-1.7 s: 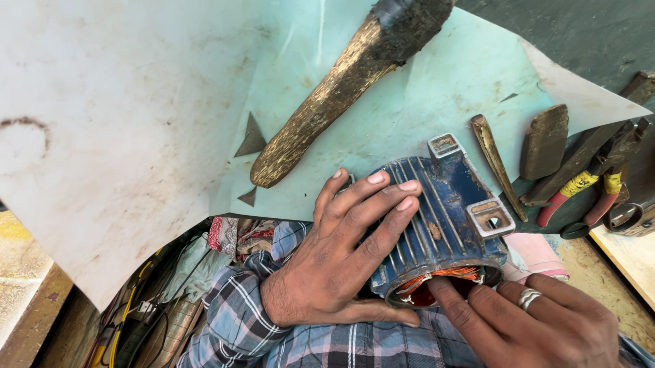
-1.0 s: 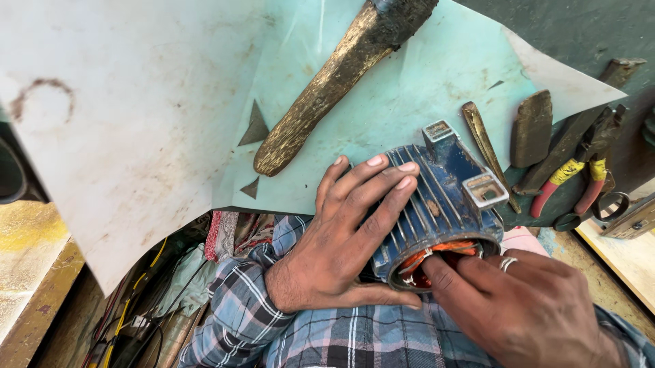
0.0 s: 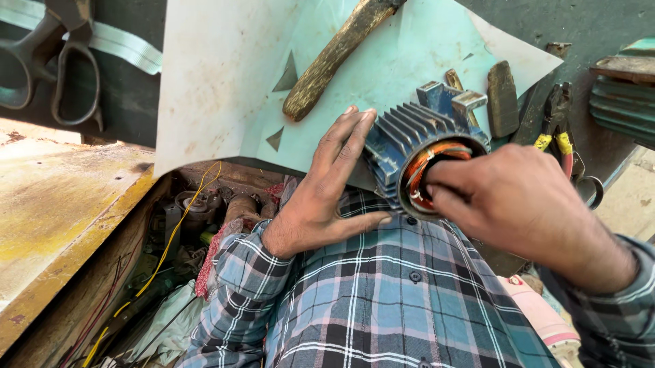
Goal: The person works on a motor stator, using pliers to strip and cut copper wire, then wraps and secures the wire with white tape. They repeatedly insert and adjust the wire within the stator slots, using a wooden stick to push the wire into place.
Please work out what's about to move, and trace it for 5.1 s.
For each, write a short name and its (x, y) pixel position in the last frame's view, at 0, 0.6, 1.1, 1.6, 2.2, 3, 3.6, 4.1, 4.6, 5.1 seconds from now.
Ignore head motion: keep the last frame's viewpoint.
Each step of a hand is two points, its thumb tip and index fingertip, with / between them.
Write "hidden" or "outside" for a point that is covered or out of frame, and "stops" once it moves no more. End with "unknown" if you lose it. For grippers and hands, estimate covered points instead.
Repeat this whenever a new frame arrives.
thin wooden stick: (454, 82) (454, 82) (454, 82) (454, 82) (454, 82) (454, 82) (603, 209) (538, 226) (546, 225) (540, 239)
short piece of copper wire: hidden hidden hidden hidden (555, 132) hidden hidden (363, 159) hidden hidden
left hand: (391, 228)/(371, 117) (389, 231)/(368, 123) (392, 229)/(370, 121) (420, 226)/(413, 123) (431, 181)/(440, 120) (423, 246)/(455, 230) (331, 186)/(316, 203) (382, 159)/(370, 167) (401, 158)/(388, 169) (399, 157)/(389, 160)
right hand: (429, 193)/(436, 186) (431, 182)/(437, 175) (433, 184)/(436, 174) (487, 159)/(491, 145) (550, 163)/(547, 143) (518, 124)/(533, 116) (549, 171)/(533, 160) (546, 271)/(521, 252) (543, 255)/(522, 260) (547, 263)/(498, 272)

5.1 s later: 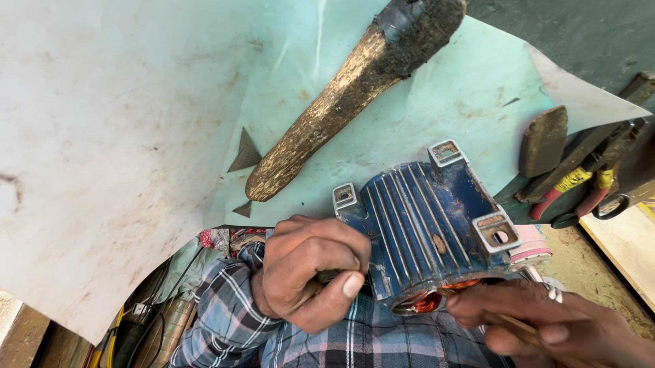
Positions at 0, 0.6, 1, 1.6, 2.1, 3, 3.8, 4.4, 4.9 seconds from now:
thin wooden stick: (522, 329) outside outside (588, 119) (487, 100) (475, 177) stops
left hand: (363, 271)/(352, 268) (381, 272)/(351, 262) (382, 274)/(357, 267) (326, 282)/(330, 263) (312, 290)/(323, 282) outside outside (331, 354)/(318, 339) (327, 347)/(314, 333)
right hand: (525, 319)/(473, 306) (489, 309)/(511, 308) (462, 321)/(483, 305) (528, 187)/(550, 169) (492, 207)/(518, 178) outside outside (469, 344)/(450, 331) (457, 352)/(438, 345)

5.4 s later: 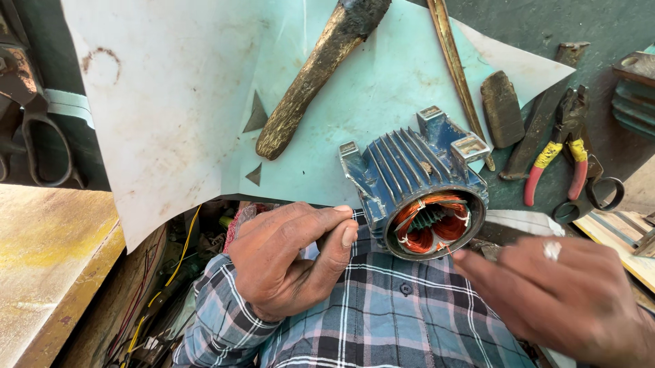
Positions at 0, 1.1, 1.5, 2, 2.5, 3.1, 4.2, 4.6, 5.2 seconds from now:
blue finned motor stator: (418, 186) (418, 186) (430, 167) (435, 162) (432, 164) (432, 166) (426, 165) (424, 163) (421, 163)
left hand: (354, 224)/(342, 208) (323, 262)/(315, 252) (312, 278)/(304, 272) (309, 277)/(297, 274) (302, 275)/(296, 270) (304, 267)/(302, 261) (324, 226)/(321, 219) (323, 222)/(322, 216) (321, 219)/(321, 212)
right hand: (466, 276)/(468, 258) (445, 221)/(448, 200) (445, 206)/(460, 197) (447, 192)/(461, 184) (464, 196)/(458, 183) (457, 193)/(456, 182) (463, 203)/(447, 201) (456, 202)/(451, 192) (455, 203)/(435, 203)

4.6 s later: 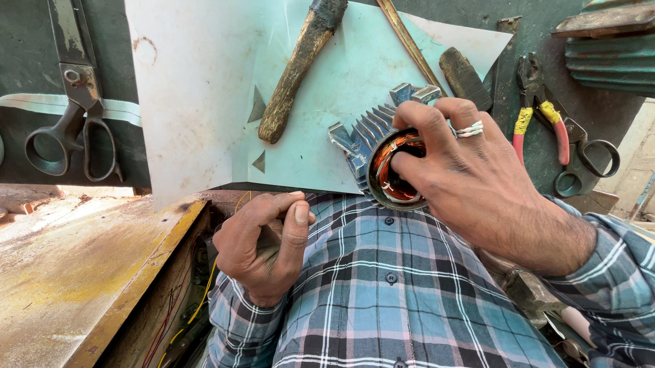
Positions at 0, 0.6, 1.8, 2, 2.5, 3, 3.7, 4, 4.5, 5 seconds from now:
red and yellow handled pliers: (535, 100) (535, 100) (535, 100) (535, 100) (535, 100) (541, 102) (598, 265) (602, 261) (595, 278) (627, 279)
short piece of copper wire: hidden hidden (417, 198) (418, 211) (457, 249) (500, 289) (607, 330) (604, 329) (588, 337) (578, 343)
small white tape strip: hidden hidden hidden hidden hidden (490, 268) (592, 328) (592, 338) hidden hidden
left hand: (297, 199)/(296, 193) (295, 196)/(294, 189) (404, 233)/(393, 192) (413, 226)/(406, 209) (426, 296)/(444, 289) (480, 304)/(484, 288) (581, 326)/(583, 326) (582, 332)/(585, 334) (565, 345)/(572, 347) (547, 348)/(558, 359)
right hand: (419, 178)/(413, 169) (418, 178)/(400, 180) (444, 193)/(433, 190) (446, 212)/(441, 203) (429, 251)/(430, 247) (537, 135)/(550, 140) (578, 291)/(606, 255) (589, 291)/(628, 255) (581, 312)/(611, 275) (600, 312)/(630, 290)

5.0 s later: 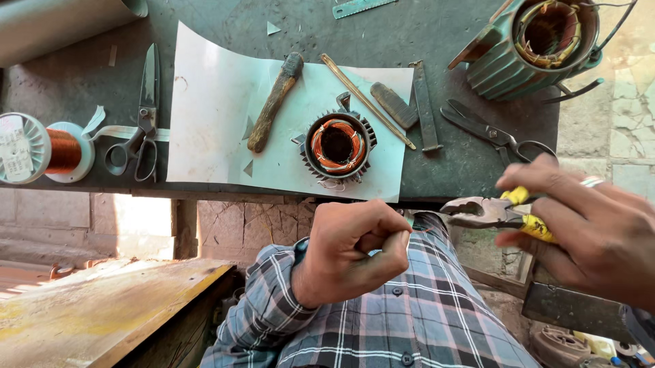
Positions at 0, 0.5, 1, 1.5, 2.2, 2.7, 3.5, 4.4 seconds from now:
red and yellow handled pliers: (512, 215) (491, 228) (479, 231) (505, 266) (492, 249) (465, 120) (453, 128) (453, 128)
short piece of copper wire: (424, 231) (414, 233) (418, 237) hidden hidden hidden (448, 220) (360, 200)
left hand: (401, 236)/(401, 236) (404, 243)/(400, 240) (405, 244)/(408, 237) (410, 247)/(412, 244) (407, 242)/(412, 238) (410, 238)/(412, 229) (439, 233)/(433, 225) (340, 200)/(344, 194)
right hand: (502, 251)/(526, 229) (510, 249)/(522, 218) (508, 248)/(478, 180) (529, 288)/(490, 263) (508, 258)/(484, 235) (462, 141)/(478, 114) (461, 231)/(458, 219) (390, 214)/(377, 195)

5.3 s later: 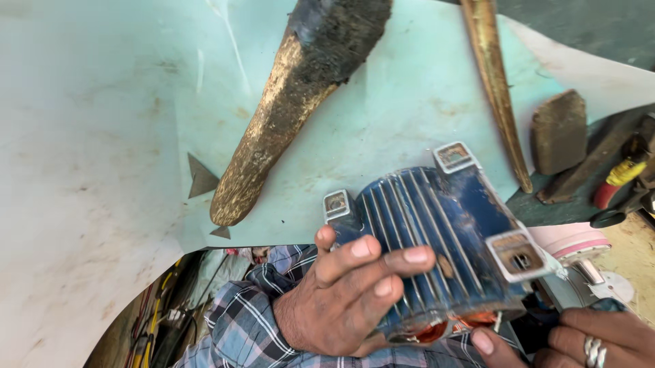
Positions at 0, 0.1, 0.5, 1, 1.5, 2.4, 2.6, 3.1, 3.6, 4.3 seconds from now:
blue finned motor stator: (435, 245) (434, 242) (428, 237) (433, 239) (433, 239) (429, 242) (434, 241) (423, 254) (432, 273) (428, 281)
left hand: (417, 329)/(390, 268) (416, 320)/(390, 263) (397, 294)/(389, 263) (414, 339)/(393, 262) (407, 329)/(392, 260) (407, 341)/(398, 260) (410, 339)/(395, 254) (416, 351)/(383, 254) (347, 347)/(302, 336) (302, 338)/(270, 345)
right hand: (493, 330)/(544, 367) (500, 328)/(548, 365) (550, 344)/(562, 337) (518, 352)/(523, 343) (484, 358)/(478, 333) (457, 367)/(452, 327) (460, 349)/(455, 311) (456, 317)/(446, 284) (457, 325)/(449, 299) (473, 314)/(456, 307)

